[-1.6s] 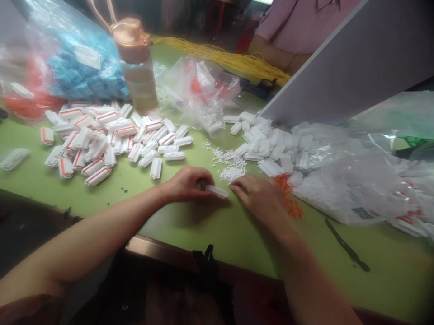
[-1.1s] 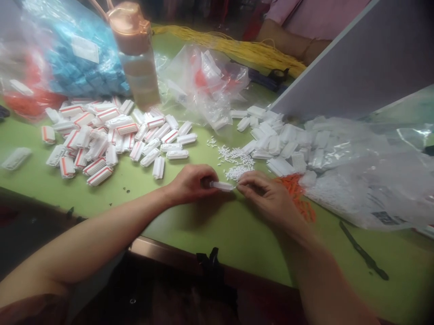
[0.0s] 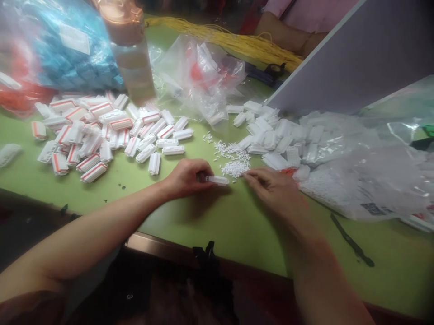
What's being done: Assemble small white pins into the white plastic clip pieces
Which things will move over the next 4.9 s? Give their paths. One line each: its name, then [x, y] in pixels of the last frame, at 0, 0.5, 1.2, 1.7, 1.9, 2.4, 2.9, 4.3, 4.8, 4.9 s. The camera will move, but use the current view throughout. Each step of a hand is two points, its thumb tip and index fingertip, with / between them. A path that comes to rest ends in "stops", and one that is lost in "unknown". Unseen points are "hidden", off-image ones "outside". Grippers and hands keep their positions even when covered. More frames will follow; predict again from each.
white plastic clip piece: [217, 181] [217, 181] [217, 182] [218, 180] [218, 181] [218, 182] [217, 182] [216, 180] [214, 177] [210, 173]
left hand: [215, 184]/[210, 180] [216, 185]/[210, 180] [217, 187]/[211, 182] [217, 187]/[211, 180] [217, 187]/[211, 181] [217, 187]/[211, 181] [217, 188]/[212, 181] [218, 185]/[211, 180] [211, 182]/[206, 178] [208, 178]/[203, 175]
right hand: [246, 175]/[242, 178] [234, 180]/[236, 183] [228, 184]/[225, 183] [244, 177]/[238, 177] [238, 177]/[237, 179] [238, 181]/[239, 183] [229, 181]/[229, 184] [231, 186]/[225, 178] [241, 175]/[235, 173] [237, 177]/[234, 176]

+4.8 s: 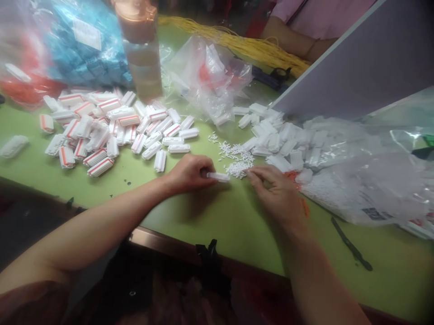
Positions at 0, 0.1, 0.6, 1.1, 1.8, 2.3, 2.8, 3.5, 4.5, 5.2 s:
right hand: [246, 175]/[240, 174] [241, 177]/[238, 176] [242, 178]/[242, 179] [231, 179]/[231, 182] [227, 185]/[223, 181] [238, 177]/[237, 177] [242, 178]/[240, 179] [235, 178]/[235, 181] [226, 184]/[223, 182] [224, 185]/[222, 184]

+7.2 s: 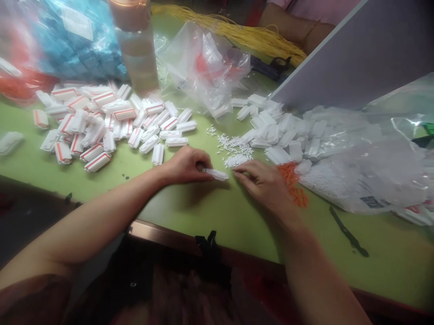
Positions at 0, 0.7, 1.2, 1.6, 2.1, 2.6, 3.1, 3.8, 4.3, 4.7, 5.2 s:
white plastic clip piece: [216, 174] [217, 177] [214, 177] [214, 177] [213, 176] [217, 179] [222, 180] [222, 180] [214, 177] [222, 180] [222, 180]
left hand: [213, 178]/[209, 173] [213, 181]/[210, 174] [220, 185]/[213, 178] stops
right hand: [237, 172]/[232, 172] [232, 172]/[231, 174] [222, 176]/[219, 179] [221, 177]/[219, 179] [221, 176]/[220, 177] [227, 177]/[222, 173] [230, 168]/[228, 170] [226, 173]/[228, 177] [222, 177]/[220, 180] [234, 175]/[228, 173] [242, 173]/[242, 175]

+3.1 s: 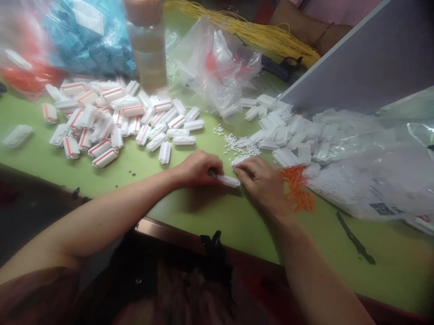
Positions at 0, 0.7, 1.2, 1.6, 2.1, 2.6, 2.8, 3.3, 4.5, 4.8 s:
white plastic clip piece: [229, 181] [229, 181] [220, 177] [228, 180] [229, 181] [223, 178] [221, 178] [221, 177] [228, 180] [227, 176]
right hand: [237, 168]/[235, 170] [234, 174]/[235, 178] [229, 178]/[227, 180] [242, 176]/[235, 173] [248, 174]/[248, 176] [229, 177]/[229, 181] [229, 178]/[227, 179] [232, 180]/[228, 178] [254, 173]/[253, 175] [255, 174]/[254, 176]

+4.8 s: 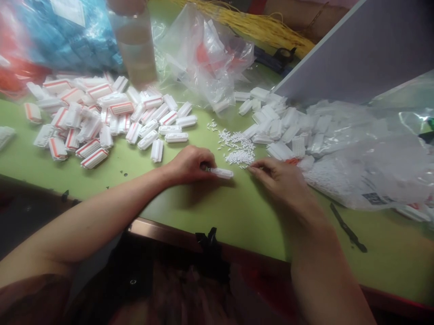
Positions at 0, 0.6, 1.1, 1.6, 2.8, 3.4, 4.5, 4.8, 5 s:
right hand: [249, 169]/[249, 171] [239, 171]/[236, 174] [235, 172]/[230, 173] [234, 170]/[227, 169] [247, 168]/[244, 166] [238, 171]/[238, 173] [234, 174]/[229, 174] [234, 181]/[228, 175] [240, 180]/[233, 168]

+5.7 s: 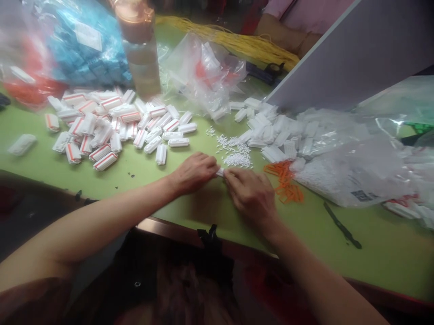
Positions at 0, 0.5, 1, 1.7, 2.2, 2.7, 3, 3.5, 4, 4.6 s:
white plastic clip piece: [220, 172] [219, 172] [219, 173] [170, 123] [176, 123] stops
white plastic clip piece: hidden hidden hidden hidden [247, 125] [237, 160] [235, 173] [229, 175] [223, 176] [221, 176]
left hand: [218, 172]/[213, 172] [216, 173]/[219, 161] [217, 175]/[214, 173] [181, 121]/[179, 122] [241, 134]/[247, 122] [232, 167]/[239, 145] [235, 185]/[244, 163] [233, 188]/[249, 176] [228, 183]/[226, 175] [226, 182]/[223, 174]
right hand: [229, 179]/[223, 172] [231, 181]/[226, 166] [226, 181]/[222, 170] [228, 179]/[223, 168] [228, 178]/[222, 169] [250, 168]/[242, 159] [242, 172]/[239, 166] [228, 184]/[220, 182] [257, 165]/[254, 166] [236, 176]/[235, 178]

